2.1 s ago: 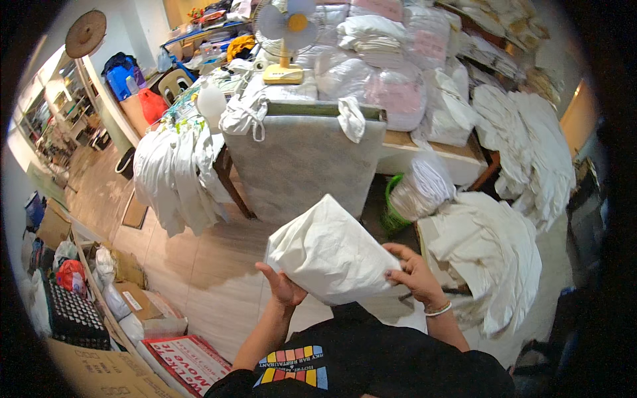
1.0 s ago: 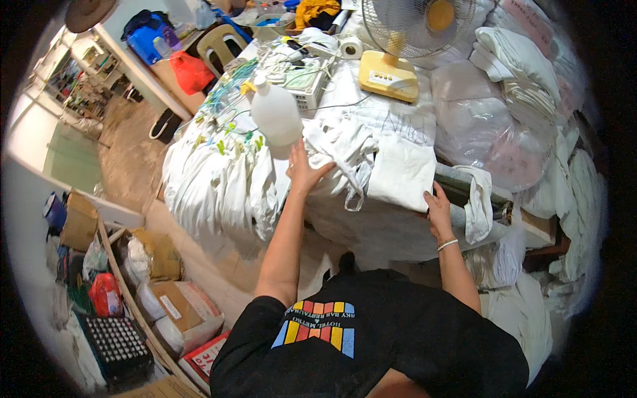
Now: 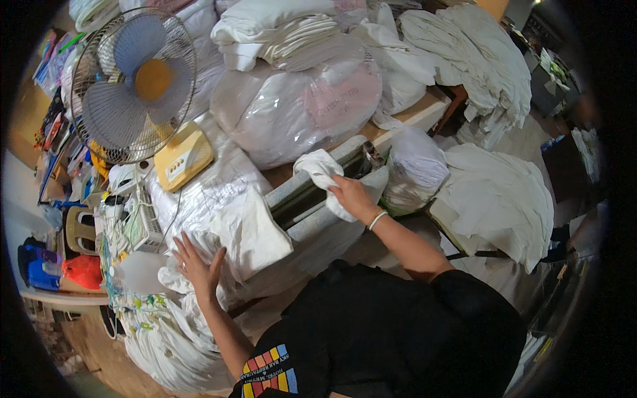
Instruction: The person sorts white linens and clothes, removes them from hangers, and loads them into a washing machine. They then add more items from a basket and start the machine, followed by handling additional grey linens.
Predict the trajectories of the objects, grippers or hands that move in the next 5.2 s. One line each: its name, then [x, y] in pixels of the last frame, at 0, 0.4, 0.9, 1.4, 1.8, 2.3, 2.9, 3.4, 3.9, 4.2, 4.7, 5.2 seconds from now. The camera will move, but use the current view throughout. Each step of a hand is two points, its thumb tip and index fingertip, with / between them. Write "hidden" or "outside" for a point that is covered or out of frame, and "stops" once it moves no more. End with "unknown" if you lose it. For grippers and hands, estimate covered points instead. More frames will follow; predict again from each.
small white towel: [326, 179] [334, 199] [267, 185] [309, 197] stops
plastic bag of white linens: [414, 169] [414, 169] [414, 169] [414, 169] [414, 169] [414, 169] [406, 160] [413, 145] [431, 150] [440, 159] [421, 175] [421, 175]
left hand: [224, 252]/[182, 231] [329, 192]/[319, 168] [208, 144]/[201, 128] [324, 202]/[320, 167] [347, 173]/[339, 159] [381, 106]/[371, 99] [402, 99]/[396, 101] [407, 85]/[406, 87] [478, 104]/[477, 98] [502, 142]/[499, 130] [502, 170]/[495, 135] [353, 333]/[390, 303]
right hand: [328, 185]/[331, 179] [391, 173]/[393, 153] [353, 183]/[356, 166] [363, 224]/[361, 200] [437, 204]/[428, 188] [525, 147]/[529, 135] [472, 115]/[466, 109] [481, 118]/[479, 110] [561, 171]/[572, 173] [569, 231]/[575, 232] unknown

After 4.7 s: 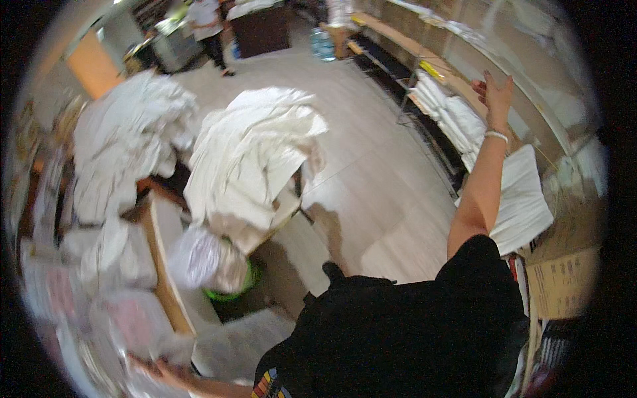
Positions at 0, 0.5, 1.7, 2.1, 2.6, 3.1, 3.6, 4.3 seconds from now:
left hand: [151, 354]/[127, 353] outside outside outside outside outside outside unknown
right hand: [483, 75]/[503, 79] outside outside outside outside outside outside unknown

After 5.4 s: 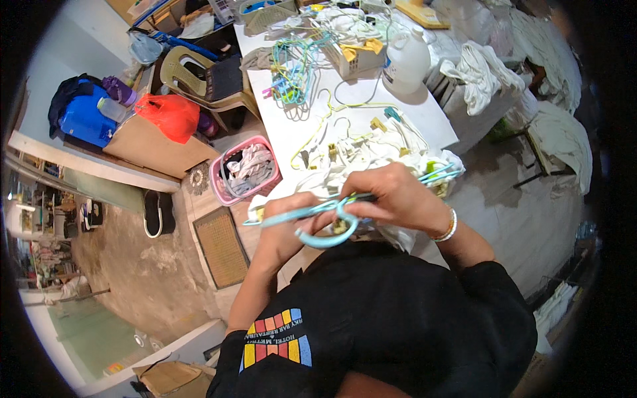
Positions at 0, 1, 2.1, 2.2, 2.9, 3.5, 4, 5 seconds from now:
bunch of hangers with clipped white cloths: [353, 194] [351, 206] [358, 226] [355, 230] [296, 296] [197, 338] [134, 297] [90, 272]
left hand: [336, 211]/[319, 210] [330, 210]/[308, 213] [349, 231]/[327, 237] [345, 239]/[322, 244] [246, 376]/[245, 383] [156, 383]/[164, 385] [85, 344]/[93, 347] [49, 274]/[52, 278]
right hand: [343, 213]/[351, 197] [360, 137]/[362, 129] [350, 106]/[347, 95] [346, 106]/[344, 98] [273, 284]/[276, 279] [124, 340]/[120, 336] [66, 310]/[62, 306] [49, 266]/[47, 263]

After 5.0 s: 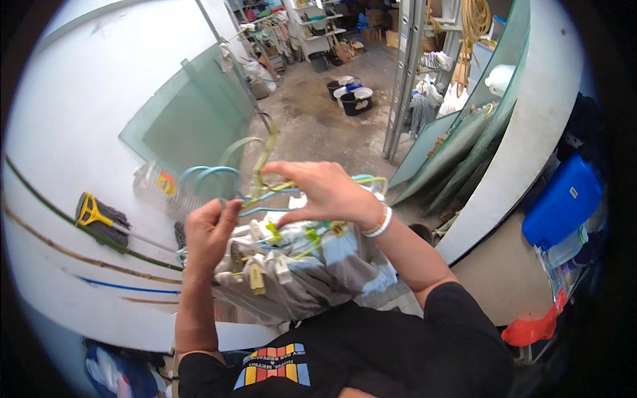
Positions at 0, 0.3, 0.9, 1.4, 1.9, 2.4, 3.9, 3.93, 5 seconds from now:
bunch of hangers with clipped white cloths: [294, 254] [282, 154] [283, 69] [306, 40] [337, 24] [363, 16] [385, 3] [385, 3] [380, 1]
left hand: [235, 202]/[232, 221] [244, 121]/[237, 129] [268, 58]/[263, 56] [294, 41]/[290, 35] [333, 23]/[331, 21] [357, 16]/[359, 12] [380, 3]/outside stops
right hand: [277, 225]/[277, 181] [268, 124]/[272, 112] [277, 57]/[278, 52] [303, 31]/[302, 27] [340, 19]/[339, 15] [368, 11]/[367, 8] outside outside outside

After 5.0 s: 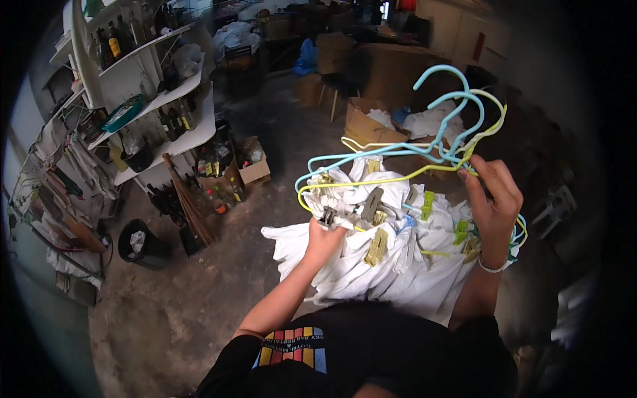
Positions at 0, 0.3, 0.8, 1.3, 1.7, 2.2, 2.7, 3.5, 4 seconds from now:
bunch of hangers with clipped white cloths: [388, 239] [375, 137] [324, 66] [321, 41] [321, 28] [322, 24] [334, 27] [364, 48] [348, 43]
left hand: [349, 225]/[344, 212] [337, 146]/[333, 138] [296, 78]/[294, 76] [299, 45]/[297, 46] [304, 31]/[302, 31] [315, 22]/[314, 22] [329, 20]/[329, 18] [356, 49]/[361, 44] [339, 49]/[343, 49]
right hand: [465, 174]/[473, 160] [406, 82]/[407, 71] [332, 34]/[333, 30] [327, 22]/[328, 19] [326, 14]/[327, 11] [331, 12]/[332, 11] [344, 12]/[346, 12] [374, 40]/[377, 40] [344, 30]/[345, 29]

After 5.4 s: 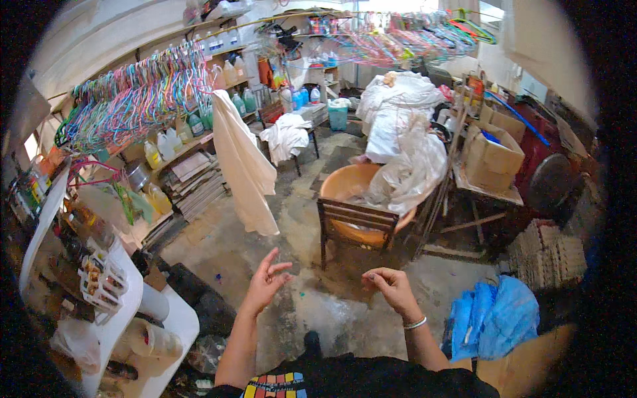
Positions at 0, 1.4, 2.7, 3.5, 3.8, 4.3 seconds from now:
left hand: [284, 276]/[276, 248] [251, 107]/[253, 105] [284, 91]/[285, 92] [308, 69]/[311, 73] [313, 68]/[316, 71] [318, 69]/[320, 72]
right hand: [374, 274]/[367, 276] [314, 114]/[312, 115] [306, 71]/[305, 73] [330, 61]/[330, 62] [330, 62]/[330, 64] [333, 72]/[333, 75]

